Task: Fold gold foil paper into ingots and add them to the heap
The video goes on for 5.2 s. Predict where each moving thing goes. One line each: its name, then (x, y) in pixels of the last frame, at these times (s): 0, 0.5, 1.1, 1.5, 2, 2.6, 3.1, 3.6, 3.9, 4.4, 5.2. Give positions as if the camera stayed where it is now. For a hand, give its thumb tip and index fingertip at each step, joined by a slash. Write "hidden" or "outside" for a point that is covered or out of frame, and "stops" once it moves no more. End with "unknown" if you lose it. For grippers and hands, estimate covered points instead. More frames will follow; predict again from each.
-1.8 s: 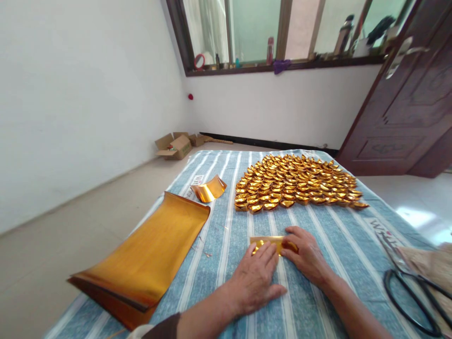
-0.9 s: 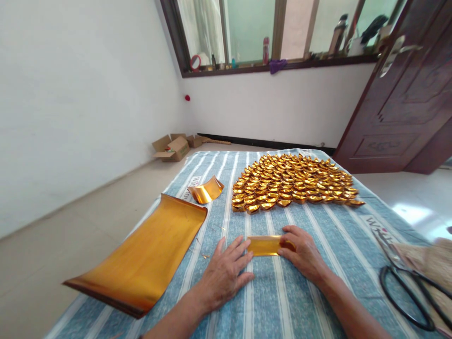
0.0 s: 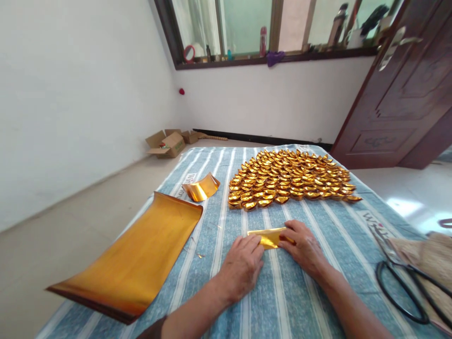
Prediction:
small folded gold foil piece: (269, 237) (273, 236) (273, 233) (272, 234) (272, 234) (273, 233) (276, 232) stops
left hand: (261, 263)/(266, 255) (262, 254)/(268, 253) (264, 249)/(265, 252) (264, 247)/(264, 253) (263, 248)/(265, 250) (263, 245)/(265, 250) (260, 244)/(263, 248) (265, 245)/(266, 249) (263, 241)/(264, 244) (271, 267)/(276, 257) (273, 268)/(275, 254)
right hand: (281, 240)/(279, 240) (284, 233)/(283, 236) (270, 247)/(271, 255) (270, 247)/(270, 254) (269, 245)/(270, 254) (267, 246)/(269, 251) (271, 248)/(272, 254) (274, 245)/(275, 253) (274, 242)/(273, 249) (274, 240)/(274, 249) (275, 238)/(274, 246)

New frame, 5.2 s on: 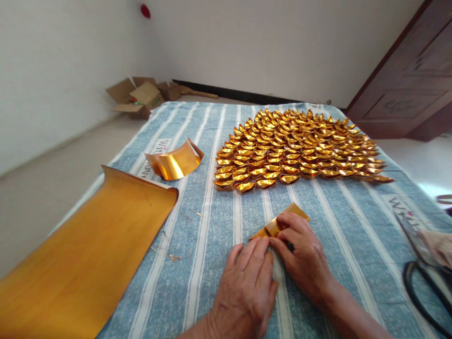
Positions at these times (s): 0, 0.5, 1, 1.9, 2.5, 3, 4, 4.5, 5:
left hand: (274, 279)/(277, 256) (274, 280)/(275, 256) (273, 278)/(275, 255) (273, 277)/(275, 251) (274, 277)/(275, 251) (275, 277)/(275, 250) (274, 277)/(275, 250) (276, 278)/(275, 248) (277, 279)/(275, 247)
right hand: (276, 235)/(275, 244) (276, 234)/(275, 244) (276, 234)/(273, 243) (275, 234)/(272, 241) (275, 237)/(272, 239) (275, 237)/(269, 233) (271, 237)/(270, 240) stops

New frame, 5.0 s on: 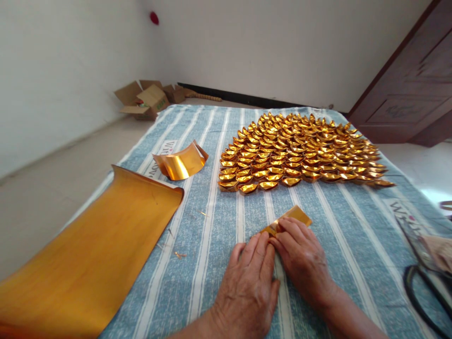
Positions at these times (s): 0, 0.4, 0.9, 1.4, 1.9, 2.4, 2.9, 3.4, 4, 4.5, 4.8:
left hand: (279, 278)/(276, 247) (281, 278)/(276, 246) (281, 278)/(276, 244) (281, 278)/(276, 246) (280, 278)/(276, 246) (281, 278)/(276, 246) (281, 279)/(277, 246) (282, 278)/(277, 244) (276, 278)/(276, 241) (270, 276)/(271, 240) (267, 275)/(269, 237)
right hand: (276, 239)/(273, 241) (280, 240)/(274, 239) (279, 240)/(273, 238) (278, 235)/(278, 250) (278, 235)/(278, 247) (276, 235)/(279, 246) (276, 235)/(279, 244) (275, 235)/(277, 238) stops

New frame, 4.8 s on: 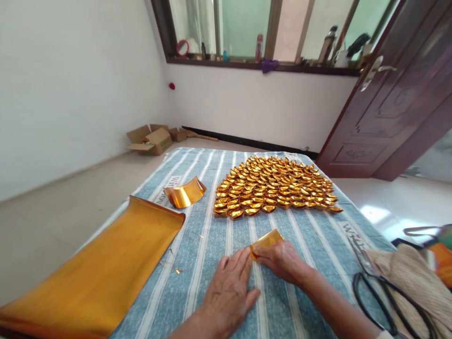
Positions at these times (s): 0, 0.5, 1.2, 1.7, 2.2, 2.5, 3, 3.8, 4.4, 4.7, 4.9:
small folded gold foil piece: (263, 244) (261, 245) (263, 248) (262, 250) (263, 250) (262, 267) (264, 272) (259, 267) (255, 259) (253, 254) (253, 254)
left hand: (252, 290)/(254, 256) (246, 286)/(242, 256) (249, 270)/(254, 259) (253, 264)/(253, 257) (252, 253)/(253, 251) (254, 251)/(257, 255) (260, 249)/(265, 246) (254, 260)/(262, 253) (247, 259)/(256, 254) (247, 253)/(254, 250) (249, 252)/(253, 254)
right hand: (258, 257)/(260, 259) (257, 257)/(259, 261) (253, 254)/(254, 258) (277, 243)/(278, 248) (275, 250)/(280, 255) (273, 274)/(279, 286) (263, 246)/(254, 242) (264, 244)/(255, 241) (261, 257)/(257, 249) (261, 264)/(258, 244) (260, 262)/(258, 248)

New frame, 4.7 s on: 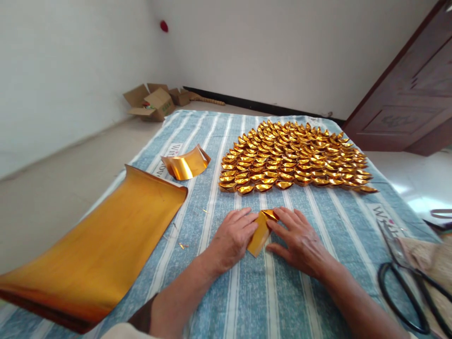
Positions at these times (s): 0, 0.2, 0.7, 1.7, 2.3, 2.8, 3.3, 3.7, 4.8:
small folded gold foil piece: (261, 233) (261, 233) (261, 232) (263, 224) stops
left hand: (255, 232)/(262, 228) (257, 232)/(261, 233) (252, 252)/(260, 248) (248, 231)/(252, 240) (246, 230)/(248, 237) (244, 228)/(247, 234) (244, 226)/(246, 233) stops

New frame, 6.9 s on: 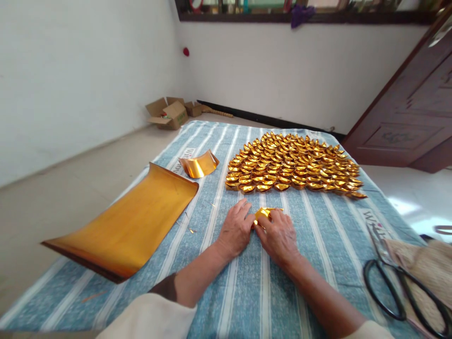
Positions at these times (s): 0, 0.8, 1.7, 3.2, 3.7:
left hand: (253, 220)/(254, 221) (251, 224)/(253, 221) (240, 228)/(253, 223) (245, 224)/(252, 215) (250, 220)/(252, 219)
right hand: (257, 223)/(260, 224) (263, 224)/(261, 222) (264, 224)/(264, 222) (270, 217)/(269, 207) (274, 212)/(272, 204)

